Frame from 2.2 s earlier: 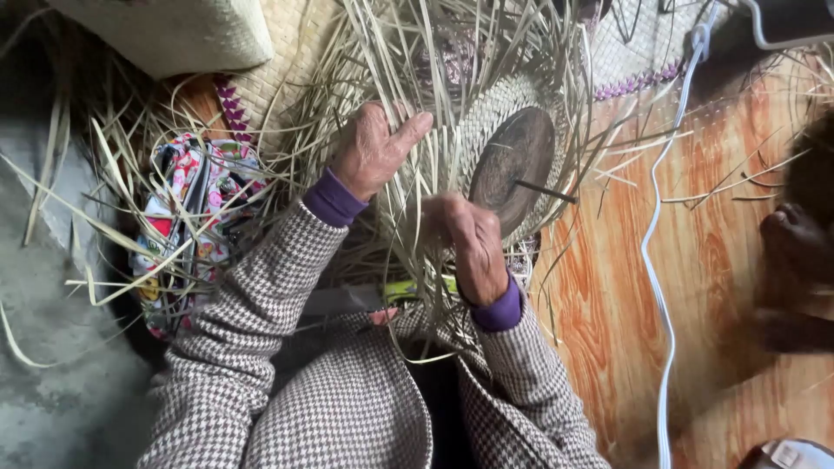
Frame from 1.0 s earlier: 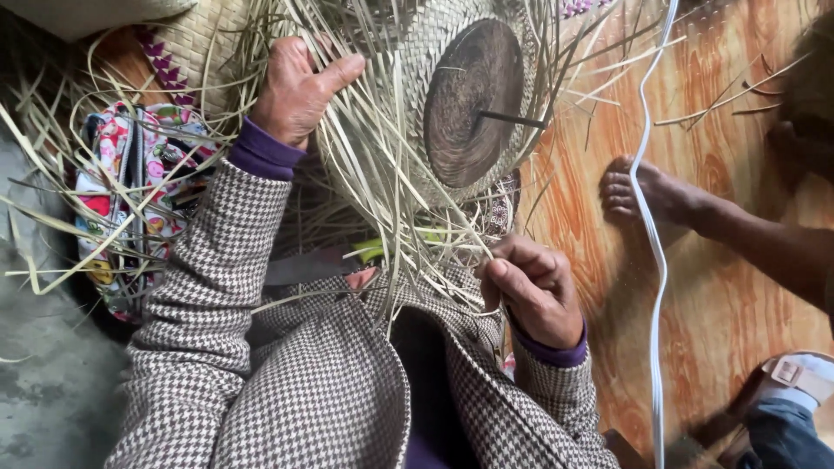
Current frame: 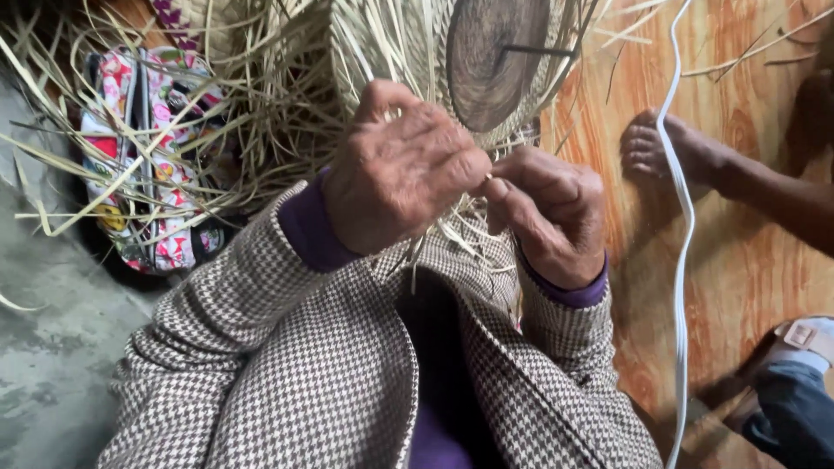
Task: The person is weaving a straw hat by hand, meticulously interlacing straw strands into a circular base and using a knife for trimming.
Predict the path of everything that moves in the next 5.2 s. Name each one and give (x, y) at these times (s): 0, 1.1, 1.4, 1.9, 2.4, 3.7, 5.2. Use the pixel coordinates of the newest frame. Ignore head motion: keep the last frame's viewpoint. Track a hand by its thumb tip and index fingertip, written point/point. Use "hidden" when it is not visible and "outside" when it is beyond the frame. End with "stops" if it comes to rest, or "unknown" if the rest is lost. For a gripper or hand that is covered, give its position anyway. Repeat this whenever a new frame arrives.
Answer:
knife with a yellow-green handle: hidden hidden hidden (524, 131) (480, 123) (721, 161) (539, 196)
thin straw strand: (489, 176) (414, 59) (397, 7) (449, 111) (471, 113) hidden (266, 83)
left hand: (499, 156)/(487, 163) (415, 72)/(411, 66) (391, 43)/(386, 24) (444, 113)/(448, 121) (456, 125)/(456, 127) (261, 141)/(284, 118) (258, 90)/(269, 79)
right hand: (491, 187)/(484, 186) (367, 217)/(363, 198) (402, 208)/(401, 214) (510, 140)/(508, 130) (478, 118)/(468, 128) (704, 173)/(710, 165) (549, 182)/(551, 174)

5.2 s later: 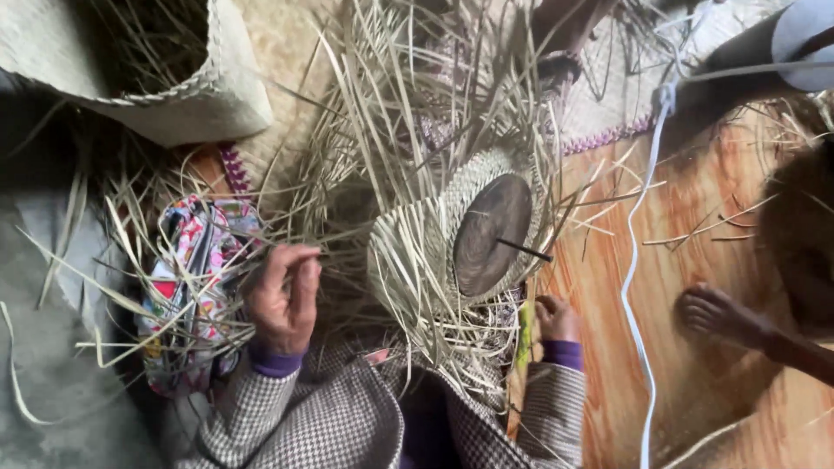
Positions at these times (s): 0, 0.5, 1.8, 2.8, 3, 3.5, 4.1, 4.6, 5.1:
partly woven straw hat on a round wooden form: (463, 241) (453, 233) (461, 232) (457, 226) (459, 228) (469, 228) (464, 222) (462, 230) (461, 221)
long straw strand: hidden hidden hidden hidden hidden hidden hidden (561, 233) (442, 238)
left hand: (313, 258)/(321, 249) (388, 208)/(372, 195) (380, 269)/(375, 276) (381, 238)/(380, 255) (382, 241)/(389, 241) (388, 249)/(393, 246) (388, 240)/(385, 246) (388, 255)/(386, 236) (394, 243)/(399, 247)
right hand: (534, 307)/(536, 300) (502, 305)/(494, 304) (506, 230)/(496, 245) (382, 312)/(372, 278) (408, 327)/(397, 317) (500, 217)/(495, 205) (582, 183)/(586, 180) (558, 236)/(558, 235) (410, 220)/(411, 222)

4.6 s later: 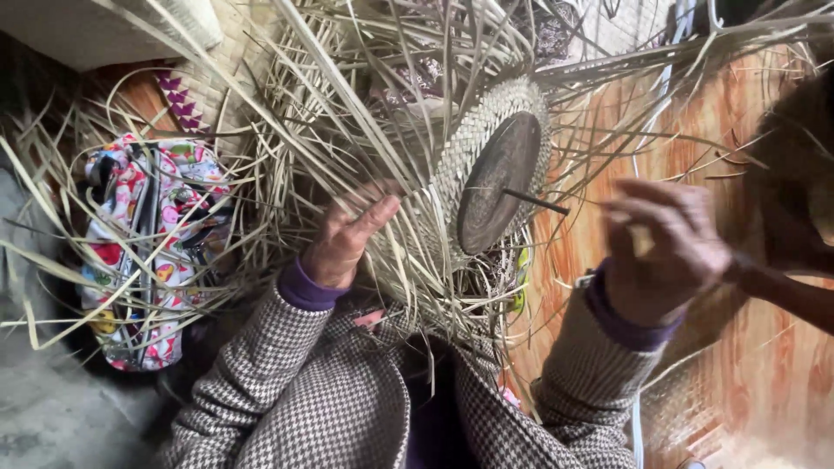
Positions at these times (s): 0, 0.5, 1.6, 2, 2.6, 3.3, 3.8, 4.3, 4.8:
long straw strand: (612, 206) (472, 210) (424, 230) (422, 248) (328, 311) (304, 283) (311, 279) (364, 218) (376, 216)
left hand: (388, 215)/(385, 192) (395, 201)/(401, 205) (387, 206)/(381, 203) (394, 204)/(384, 209) (401, 204)/(394, 211) (381, 231)/(374, 229) (362, 221)/(363, 224) (360, 225)/(353, 211) (371, 222)/(368, 232)
right hand: (606, 209)/(609, 209) (431, 185)/(433, 187) (427, 179)/(430, 181) (436, 164)/(439, 173) (308, 335)/(301, 326) (307, 343)/(296, 337) (449, 261)/(442, 244) (424, 226)/(427, 215) (420, 231)/(430, 210)

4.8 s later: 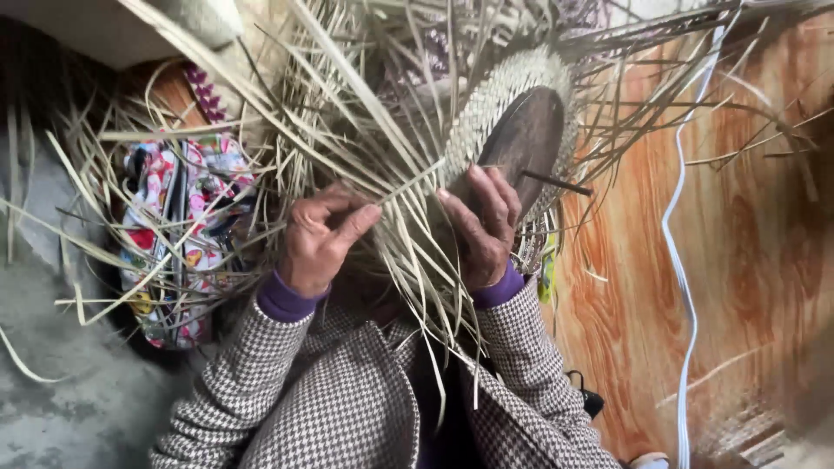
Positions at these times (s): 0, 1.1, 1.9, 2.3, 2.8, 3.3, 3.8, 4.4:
partly woven straw hat on a round wooden form: (495, 159) (492, 162) (494, 162) (499, 166) (497, 168) (495, 176) (492, 171) (505, 164)
left hand: (375, 209)/(374, 219) (371, 208)/(370, 215) (373, 197)/(372, 217) (373, 197)/(373, 217) (379, 194)/(375, 209) (383, 200)/(378, 217) (376, 202)/(384, 207) (378, 195)/(385, 201)
right hand: (427, 218)/(436, 195) (425, 228)/(434, 199) (505, 228)/(482, 204) (414, 294)/(407, 281) (535, 358)/(520, 328) (509, 300)/(512, 297) (428, 192)/(445, 196) (447, 200)/(454, 194)

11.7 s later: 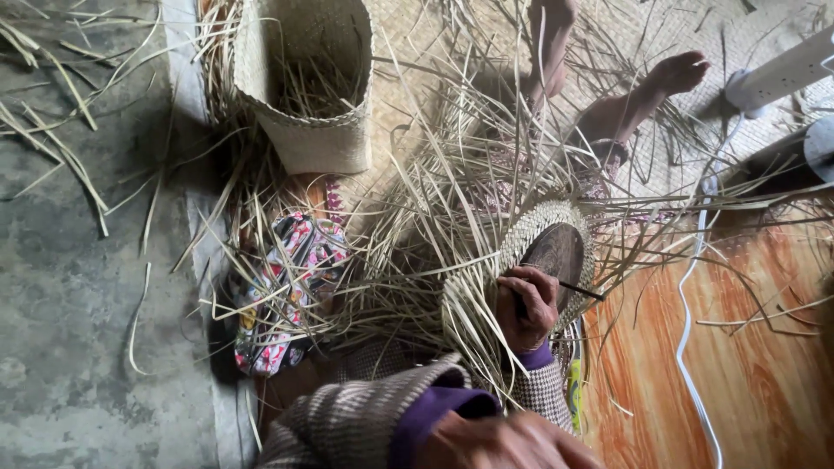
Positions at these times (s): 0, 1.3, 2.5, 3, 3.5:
left hand: (526, 412)/(531, 433) (376, 352)/(367, 335) (367, 355)/(362, 355) (370, 359)/(366, 359) (363, 367)/(357, 352)

